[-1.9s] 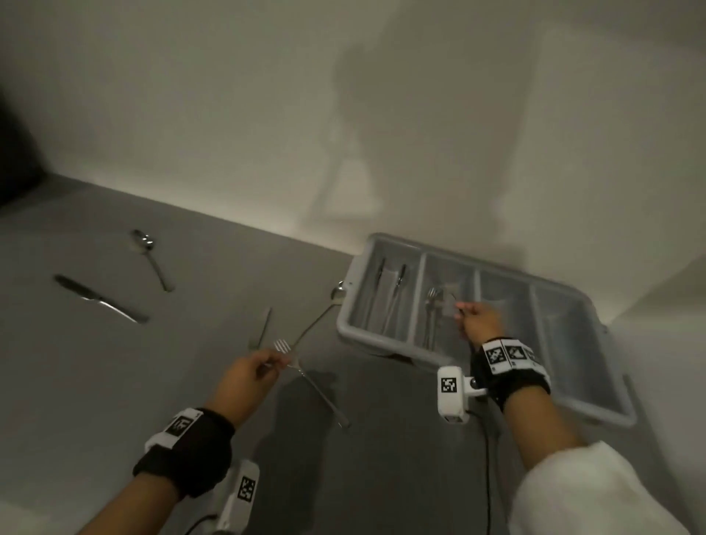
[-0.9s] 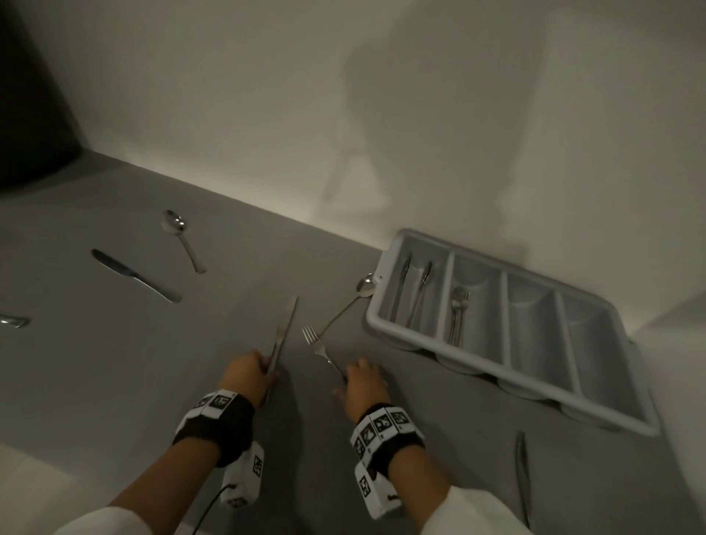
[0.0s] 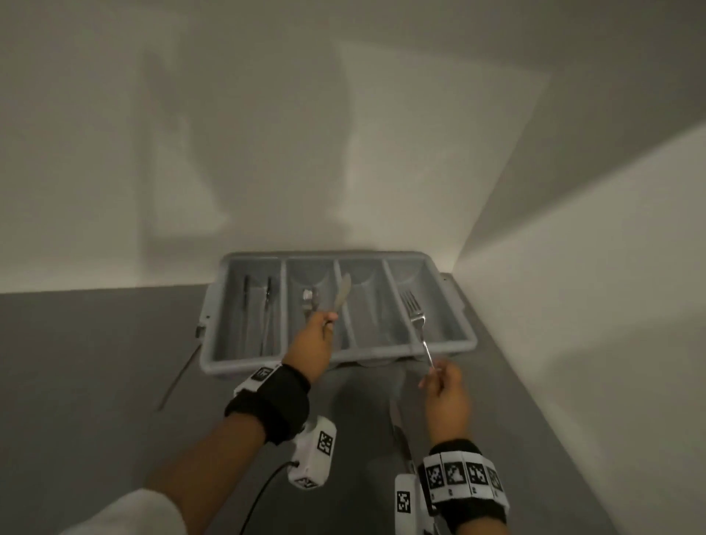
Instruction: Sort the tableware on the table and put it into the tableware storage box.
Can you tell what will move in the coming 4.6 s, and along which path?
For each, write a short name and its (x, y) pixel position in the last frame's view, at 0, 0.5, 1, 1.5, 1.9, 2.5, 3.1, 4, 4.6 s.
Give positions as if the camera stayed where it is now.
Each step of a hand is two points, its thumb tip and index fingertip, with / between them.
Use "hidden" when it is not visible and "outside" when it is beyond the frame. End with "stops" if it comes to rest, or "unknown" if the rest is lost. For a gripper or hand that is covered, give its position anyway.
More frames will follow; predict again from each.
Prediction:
metal fork: (420, 329) (452, 349) (314, 310) (305, 313) (310, 318) stops
metal table knife: (339, 301) (367, 308) (360, 314) stops
metal table knife: (400, 436) (400, 436) (399, 432) (397, 428) (395, 424) (367, 402) (359, 302) (369, 316) (369, 316)
long thin-handled spoon: (182, 373) (182, 373) (182, 373) (184, 356) (189, 355) (160, 354) (196, 330) (320, 314) (307, 312)
left hand: (328, 324)/(333, 317) (388, 338)/(385, 339) (209, 372)/(230, 360) (160, 400)/(173, 395) (178, 388)/(173, 389) (155, 387)/(157, 394) (194, 380)/(196, 395) (322, 338)/(317, 342) (259, 343)/(273, 343)
right hand: (431, 371)/(426, 369) (471, 387)/(465, 386) (320, 333)/(318, 323) (311, 336)/(303, 323) (389, 435)/(411, 417) (372, 431)/(370, 427) (362, 308)/(364, 310) (391, 350)/(383, 344) (308, 335)/(308, 335)

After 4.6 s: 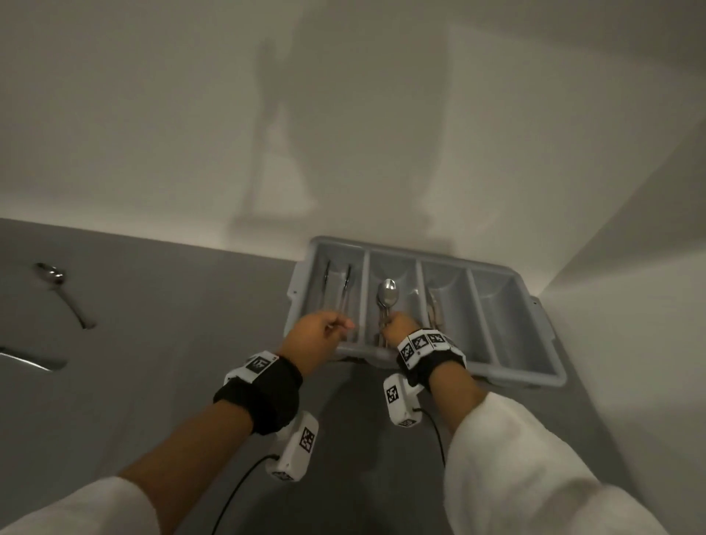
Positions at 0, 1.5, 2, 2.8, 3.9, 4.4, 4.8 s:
long thin-handled spoon: (385, 308) (487, 322) hidden hidden hidden (498, 327) (498, 327)
metal spoon: (64, 295) (64, 295) (64, 295) (64, 295) (70, 315) (401, 308) (537, 367)
metal table knife: (22, 357) (22, 357) (22, 357) outside (66, 323) (422, 333) (568, 379)
large metal spoon: hidden hidden outside outside outside (195, 336) (430, 355)
left hand: (342, 329)/(356, 332) (374, 355)/(388, 359) (37, 405)/(62, 389) outside outside (214, 381)/(211, 373) (382, 391)/(388, 385)
right hand: (384, 331)/(381, 330) (491, 351)/(494, 353) (310, 319)/(304, 311) (14, 344)/(24, 338) (65, 348)/(64, 349) (380, 350)/(374, 345) (542, 393)/(538, 409)

